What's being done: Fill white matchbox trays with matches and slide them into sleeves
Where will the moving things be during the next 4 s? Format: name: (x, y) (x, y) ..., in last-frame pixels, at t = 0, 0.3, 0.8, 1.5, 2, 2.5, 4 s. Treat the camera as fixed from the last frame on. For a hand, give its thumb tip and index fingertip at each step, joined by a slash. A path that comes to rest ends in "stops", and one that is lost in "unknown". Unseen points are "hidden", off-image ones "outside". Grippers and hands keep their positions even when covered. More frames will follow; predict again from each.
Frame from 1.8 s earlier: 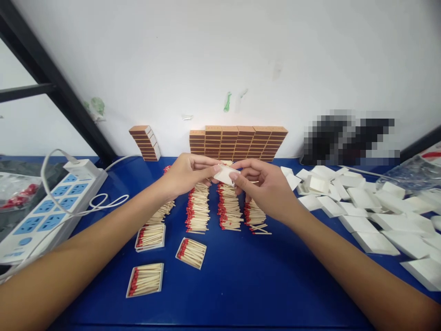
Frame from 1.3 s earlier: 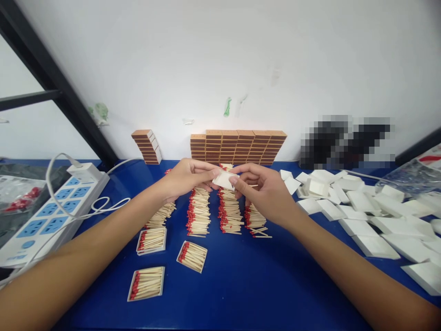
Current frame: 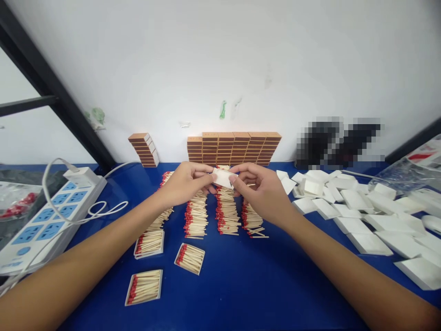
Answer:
left hand: (221, 178)/(223, 179) (222, 171)/(222, 182) (220, 167)/(222, 182) (220, 168)/(217, 181) (223, 173)/(218, 181) (222, 174)/(222, 172) (222, 185)/(212, 194)

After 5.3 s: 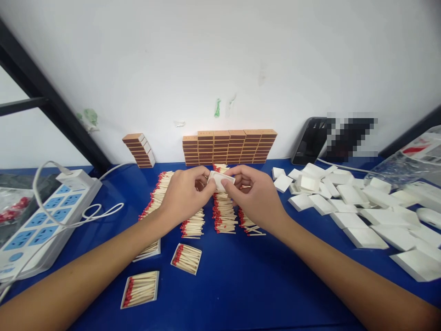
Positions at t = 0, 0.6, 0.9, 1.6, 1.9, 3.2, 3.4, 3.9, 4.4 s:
empty white matchbox tray with a black mark: (220, 181) (224, 190) (224, 191) (223, 193) (227, 190) (222, 190) (223, 190) (220, 193) (219, 192)
left hand: (215, 180)/(211, 189) (219, 186)/(215, 195) (219, 185)/(222, 188) (222, 182)/(225, 182) (231, 177)/(229, 179) (227, 176)/(224, 176) (232, 180)/(226, 176) (228, 182)/(224, 181) (225, 182)/(223, 180)

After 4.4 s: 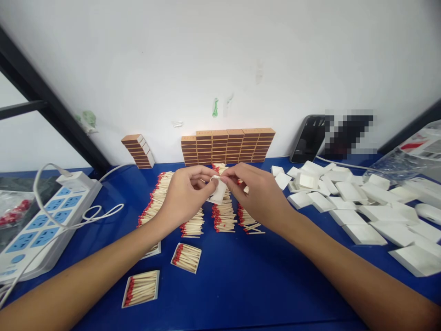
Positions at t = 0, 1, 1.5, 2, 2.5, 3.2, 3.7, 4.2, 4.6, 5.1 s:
empty white matchbox tray with a black mark: (218, 191) (217, 194) (220, 189) (219, 188) (218, 189) (219, 191) (218, 191) (218, 194) (217, 194) (229, 179)
left hand: (224, 181)/(221, 179) (221, 186)/(216, 183) (224, 176)/(224, 178) (222, 170)/(230, 180) (224, 171)/(230, 183) (223, 178)/(228, 181) (227, 173)/(232, 183) (227, 175)/(229, 189) (223, 172)/(228, 188) (224, 167)/(230, 188)
right hand: (224, 179)/(221, 182) (222, 183)/(220, 184) (226, 177)/(226, 181) (227, 174)/(223, 178) (223, 177)/(222, 179) (225, 180)/(224, 184) (228, 179)/(225, 186) (228, 182)/(225, 189) (224, 181)/(220, 186) (242, 166)/(239, 173)

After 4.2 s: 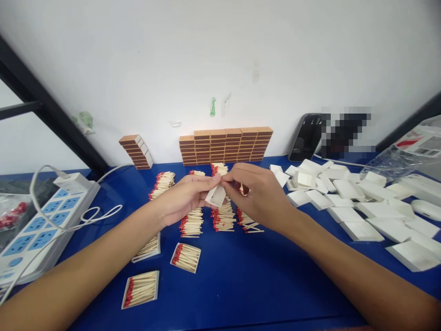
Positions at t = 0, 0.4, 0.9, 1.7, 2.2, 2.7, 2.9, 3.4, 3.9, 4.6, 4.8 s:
empty white matchbox tray with a black mark: (216, 194) (215, 193) (226, 179) hidden hidden hidden hidden hidden hidden hidden hidden
white matchbox tray: (186, 257) (186, 257) (186, 257) (186, 257) (196, 241) (189, 251) (188, 241) (188, 237) (190, 235) (294, 152) (306, 167)
left hand: (224, 175)/(227, 189) (221, 171)/(226, 187) (221, 167)/(228, 188) (192, 176)/(189, 181) (187, 204)/(185, 205) (176, 189)/(169, 198) (168, 180)/(162, 193) (178, 190)/(174, 194) (178, 245)/(187, 173) (187, 244)/(200, 181) (187, 244)/(200, 181)
right hand: (226, 181)/(223, 189) (222, 180)/(218, 185) (240, 165)/(237, 172) (202, 236)/(209, 228) (198, 258)/(200, 239) (193, 258)/(196, 253) (191, 247)/(189, 243) (193, 236)/(191, 226) (193, 244)/(190, 227) (283, 157)/(298, 154) (288, 166)/(309, 165)

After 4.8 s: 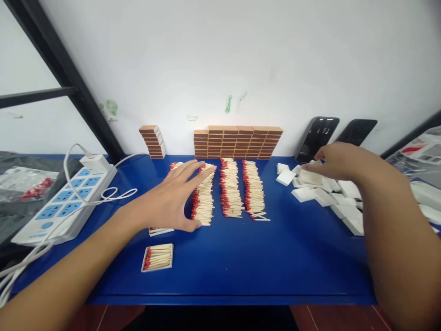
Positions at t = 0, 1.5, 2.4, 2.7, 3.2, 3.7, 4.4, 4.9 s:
white matchbox tray: (158, 257) (158, 257) (235, 226) (234, 217) (234, 213) (240, 207) (325, 171) hidden
left hand: (200, 223)/(216, 167) (187, 170)/(190, 147) (234, 232)/(233, 224) (235, 221)/(230, 216) (230, 215)/(233, 197) (236, 225)/(242, 187) (238, 227)/(243, 186) (236, 229)/(245, 188)
right hand: (296, 164)/(316, 164) (160, 286)/(171, 247) (243, 235)/(240, 225) (246, 220)/(243, 212) (239, 222)/(239, 206) (251, 213)/(243, 199) (306, 171)/(314, 163) (308, 161)/(309, 163)

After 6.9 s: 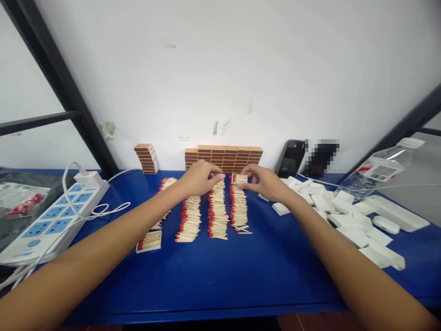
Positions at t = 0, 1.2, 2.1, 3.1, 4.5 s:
left hand: (225, 178)/(224, 180) (236, 182)/(236, 181) (235, 181)/(236, 179) (149, 249)/(152, 230) (143, 251)/(154, 235)
right hand: (238, 185)/(242, 177) (242, 184)/(244, 184) (246, 183)/(246, 181) (274, 173)/(271, 173) (226, 192)/(224, 197)

